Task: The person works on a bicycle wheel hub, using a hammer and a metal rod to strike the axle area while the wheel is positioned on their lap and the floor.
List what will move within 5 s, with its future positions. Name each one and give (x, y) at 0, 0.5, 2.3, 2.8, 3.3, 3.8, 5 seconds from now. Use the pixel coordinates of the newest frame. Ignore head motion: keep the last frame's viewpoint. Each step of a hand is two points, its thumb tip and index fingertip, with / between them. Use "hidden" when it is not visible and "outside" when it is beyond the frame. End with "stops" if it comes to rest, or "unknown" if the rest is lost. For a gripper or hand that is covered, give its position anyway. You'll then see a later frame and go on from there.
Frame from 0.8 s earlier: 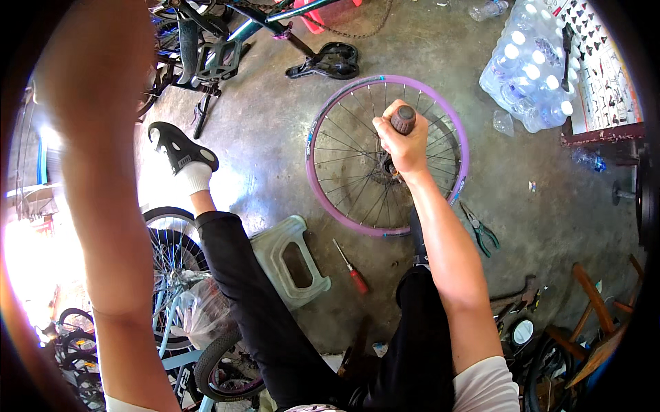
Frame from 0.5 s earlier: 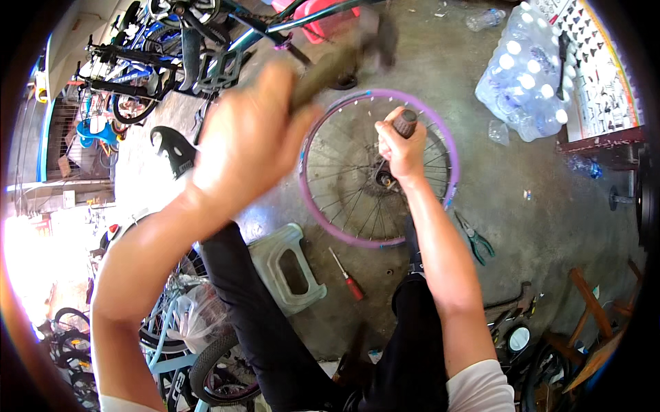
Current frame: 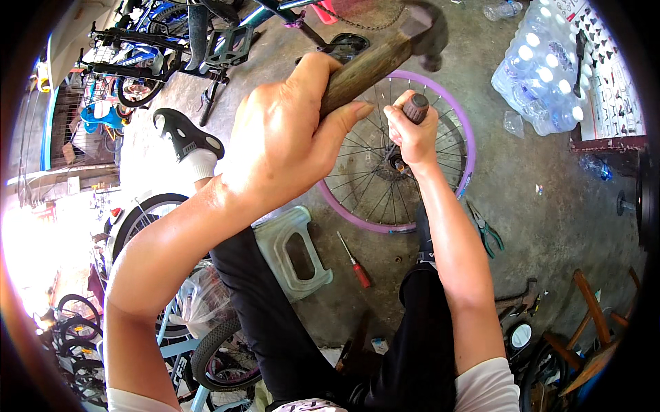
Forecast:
claw hammer with wooden handle: (373, 64) (372, 77) (311, 52) (342, 12) (246, 26) (306, 75) hidden
metal rod tool with brown handle: (414, 115) (413, 117) (406, 117) (410, 119) (410, 102) (404, 118) (398, 122)
left hand: (357, 108)/(332, 79) (352, 120)/(331, 98) (320, 95)/(294, 93) (344, 55)/(317, 35) (291, 32)/(271, 25) (311, 121)/(293, 119) (272, 37)/(247, 12)
right hand: (386, 110)/(396, 118) (385, 111)/(396, 118) (376, 114)/(389, 122) (382, 115)/(393, 121) (381, 100)/(390, 106) (376, 114)/(388, 122) (371, 122)/(384, 127)

